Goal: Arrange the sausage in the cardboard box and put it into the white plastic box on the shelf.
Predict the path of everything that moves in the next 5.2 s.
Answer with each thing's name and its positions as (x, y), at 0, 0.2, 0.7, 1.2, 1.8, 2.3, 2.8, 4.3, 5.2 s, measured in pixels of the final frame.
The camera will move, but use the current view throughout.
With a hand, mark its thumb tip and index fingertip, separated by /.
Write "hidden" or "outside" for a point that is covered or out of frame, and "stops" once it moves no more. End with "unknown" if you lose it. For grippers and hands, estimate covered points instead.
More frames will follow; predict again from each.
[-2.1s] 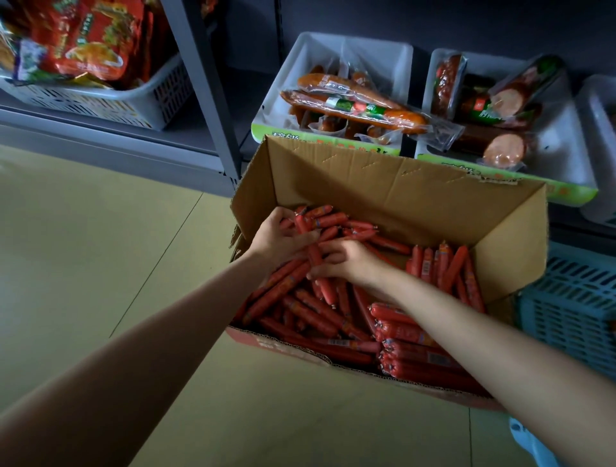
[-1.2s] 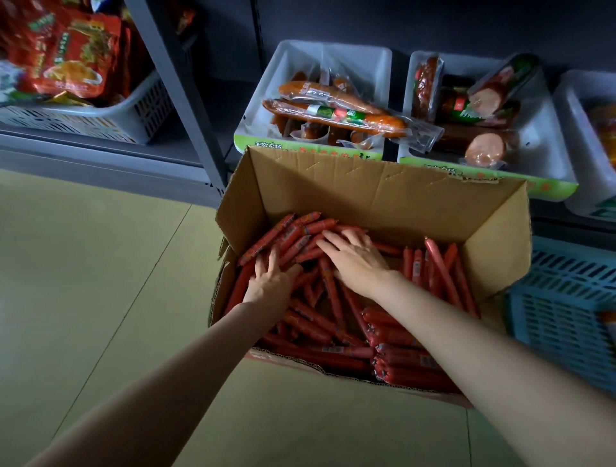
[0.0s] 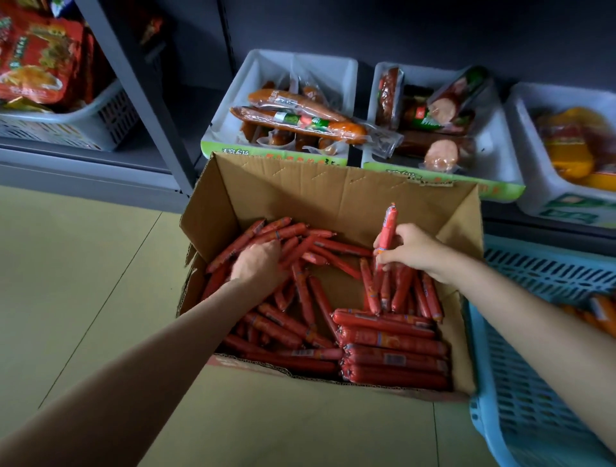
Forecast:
thin red sausage: (386, 236) (381, 262) (408, 271) hidden hidden hidden hidden hidden hidden
thin red sausage: (296, 252) (361, 249) (385, 282) (385, 282) (385, 282) (385, 282) hidden hidden hidden
thin red sausage: hidden hidden hidden hidden (319, 230) (407, 275) (407, 275) hidden hidden
thin red sausage: (343, 247) (343, 247) (343, 247) (343, 247) (343, 247) (343, 247) (343, 247) (381, 252) hidden
thin red sausage: (337, 262) (337, 262) (337, 262) (337, 262) (337, 262) (337, 262) (337, 262) (371, 265) hidden
thin red sausage: hidden hidden hidden hidden hidden hidden hidden (327, 280) (356, 263)
left hand: (294, 263)/(286, 244) (363, 260)/(355, 256) (364, 299)/(381, 301) (334, 279)/(344, 267) (258, 296)/(270, 266) (262, 289)/(274, 260) (258, 286)/(273, 262) (312, 283)/(322, 266) (341, 285)/(359, 274)
right hand: (378, 262)/(374, 251) (370, 268)/(369, 254) (409, 262)/(398, 260) (393, 259)/(379, 259) (338, 212)/(338, 213) (416, 261)/(412, 254) (352, 293)/(348, 284) (377, 261)/(365, 254) (375, 304)/(365, 281)

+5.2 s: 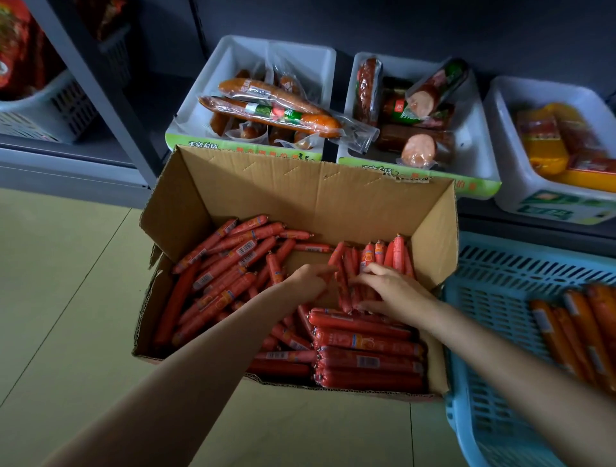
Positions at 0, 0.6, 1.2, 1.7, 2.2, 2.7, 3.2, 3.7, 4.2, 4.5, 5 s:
thick red sausage: (300, 307) (300, 307) (298, 293) (343, 291) (378, 281) (363, 324) stops
thick red sausage: hidden hidden hidden hidden hidden hidden (238, 306) (289, 263) (373, 298) (364, 314) (364, 314)
thin red sausage: hidden hidden hidden hidden hidden hidden hidden (257, 308) (273, 286) (261, 293) (335, 232)
left hand: (317, 285)/(336, 272) (282, 279)/(299, 263) (243, 297)/(266, 275) (253, 301)/(279, 280) (264, 305)/(293, 276) (265, 299)/(273, 249) (246, 308)/(241, 276) (302, 288)/(293, 262) (291, 266)/(289, 273) (286, 277)/(290, 277) (285, 286)/(286, 280)
right hand: (352, 304)/(343, 281) (336, 269)/(330, 266) (294, 275)/(304, 265) (332, 269)/(318, 257) (367, 255)/(356, 230) (366, 319)/(348, 307) (325, 296)/(321, 284) (293, 263)/(293, 257) (346, 288)/(342, 272) (338, 291)/(332, 283) (369, 209)/(373, 203)

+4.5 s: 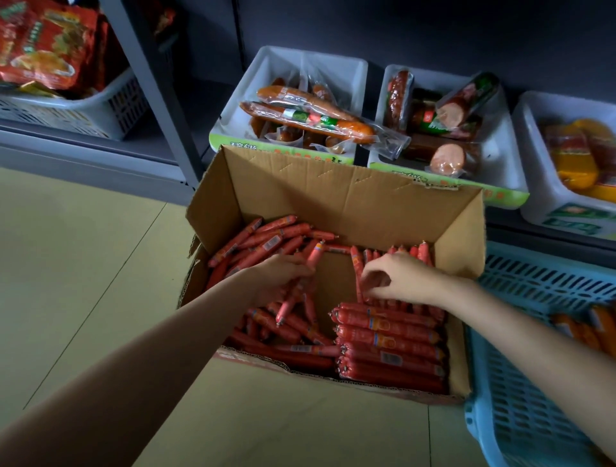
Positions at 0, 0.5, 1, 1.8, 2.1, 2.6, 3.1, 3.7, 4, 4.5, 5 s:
thin red sausage: (300, 282) (371, 230) (370, 272) (384, 278) stops
thick red sausage: (310, 306) (306, 287) (316, 281) (348, 251) (403, 250) (392, 338) stops
thin red sausage: hidden hidden hidden hidden hidden (316, 350) (313, 349) (291, 303) (298, 248) (399, 262) hidden
thick red sausage: hidden hidden hidden hidden hidden hidden hidden hidden hidden (312, 258) (371, 268)
left hand: (314, 273)/(318, 274) (311, 283)/(311, 277) (312, 278)/(325, 273) (346, 253)/(358, 241) (357, 250)/(364, 245) (291, 348)/(307, 336) (286, 348)/(301, 327) (303, 308)/(303, 297) (312, 225)/(315, 223) (322, 267)/(307, 264) (353, 254)/(354, 250)
right hand: (364, 290)/(358, 282) (398, 213)/(402, 207) (392, 262)/(373, 255) (360, 260)/(359, 248) (391, 257)/(391, 243) (399, 336)/(386, 328) (395, 345)/(387, 328) (347, 307)/(342, 286) (314, 270)/(314, 255) (410, 281)/(411, 274) (368, 285)/(364, 267)

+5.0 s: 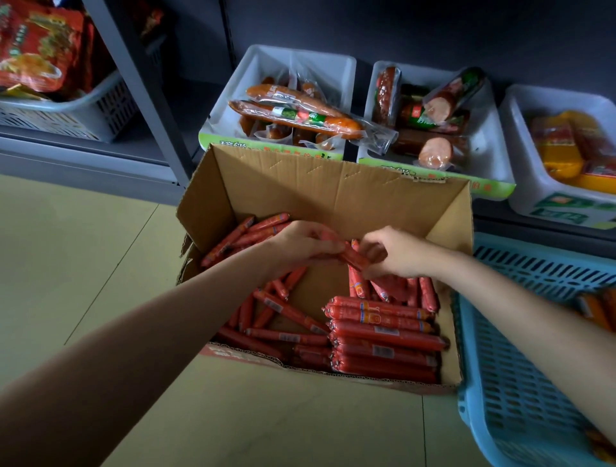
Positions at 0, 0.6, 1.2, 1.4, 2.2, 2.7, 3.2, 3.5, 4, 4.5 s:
thick red sausage: (361, 262) (386, 320) stops
thick red sausage: hidden hidden (313, 259) (361, 244) (382, 304) (375, 305) stops
thin red sausage: hidden hidden (287, 203) (299, 234) (306, 260) (396, 260) (384, 262) hidden hidden hidden
thin red sausage: (288, 337) (288, 337) (288, 337) (288, 337) (288, 337) (288, 337) (285, 336) (303, 263) (404, 270) hidden
left hand: (344, 248)/(344, 244) (264, 302)/(285, 290) (306, 207)/(305, 209) (297, 202)/(299, 210) (303, 223)/(305, 233) (303, 250)/(299, 255) (265, 335)/(266, 328) (293, 249)/(290, 246) (287, 289)/(291, 265) (314, 253)/(306, 240)
right hand: (359, 279)/(355, 261) (361, 291)/(354, 287) (313, 267)/(315, 257) (357, 252)/(358, 244) (391, 290)/(380, 288) (402, 279)/(406, 268) (302, 294)/(299, 285) (299, 276)/(300, 266) (398, 255)/(396, 250) (349, 242)/(348, 244)

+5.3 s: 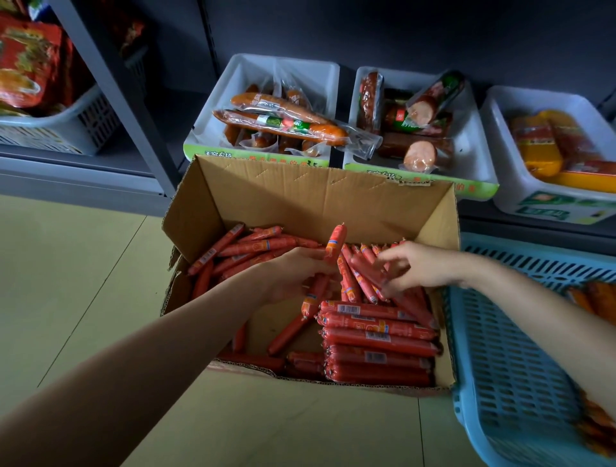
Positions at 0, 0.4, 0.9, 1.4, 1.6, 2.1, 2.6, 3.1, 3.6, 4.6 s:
thick red sausage: (390, 289) (377, 330) (377, 349) (390, 354) (390, 354) (387, 358) (391, 350) (387, 353) stops
thick red sausage: (323, 270) (316, 289) (327, 304) (360, 323) (378, 323) (379, 336) (382, 329) (363, 324) hidden hidden
left hand: (338, 272)/(343, 267) (326, 293)/(335, 289) (330, 311)/(345, 295) (330, 328)/(350, 307) (372, 329)/(380, 311) (350, 362)/(360, 319) (363, 361)/(372, 321) (347, 336)/(342, 306) (244, 313)/(249, 267) (254, 266)/(252, 248)
right hand: (376, 298)/(369, 283) (390, 342)/(385, 322) (404, 367)/(395, 348) (406, 336)/(398, 300) (398, 335)/(388, 320) (410, 376)/(392, 329) (407, 357)/(394, 331) (370, 335)/(369, 317) (297, 318)/(295, 295) (283, 261)/(278, 246)

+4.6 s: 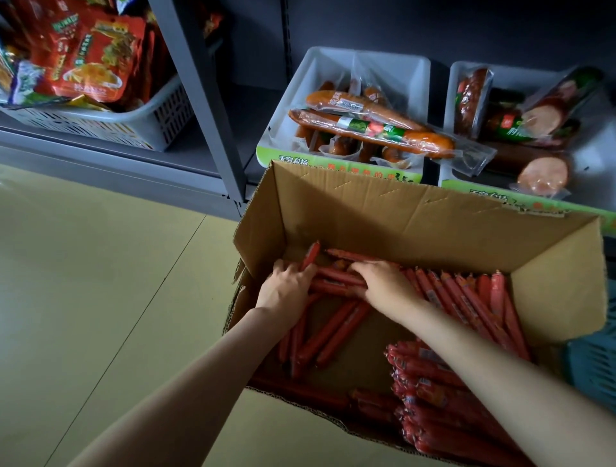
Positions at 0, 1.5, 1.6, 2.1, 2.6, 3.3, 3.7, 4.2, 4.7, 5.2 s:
thin red sausage: (342, 277) (487, 307) hidden hidden hidden hidden hidden hidden hidden hidden
thin red sausage: hidden (368, 319) (368, 317) (386, 287) (425, 286) hidden hidden hidden hidden hidden
thin red sausage: hidden hidden hidden hidden (330, 293) (325, 298) (331, 306) (495, 311) hidden hidden
thick red sausage: hidden hidden hidden hidden (273, 329) (281, 305) (290, 309) (332, 300) (341, 318) (313, 336)
thin red sausage: hidden (365, 260) (365, 260) (365, 260) (365, 260) (365, 260) (365, 260) (365, 260) (365, 260) (355, 267)
thin red sausage: hidden (378, 271) (378, 271) (378, 271) (378, 271) (378, 271) (378, 271) (378, 271) (378, 271) (362, 266)
left hand: (317, 284)/(315, 263) (355, 308)/(369, 285) (359, 311)/(370, 289) (371, 316)/(373, 297) (357, 350)/(355, 311) (293, 315)/(283, 301) (290, 306)/(279, 300) (344, 295)/(330, 277) (359, 298)/(345, 277) (307, 284)/(308, 265)
right hand: (350, 282)/(343, 264) (495, 310)/(461, 280) (449, 306)/(434, 292) (400, 272)/(403, 261) (430, 263)/(431, 251) (357, 290)/(342, 268) (349, 291)/(331, 281) (486, 282)/(472, 274) (435, 294)/(416, 285) (377, 275)/(370, 260)

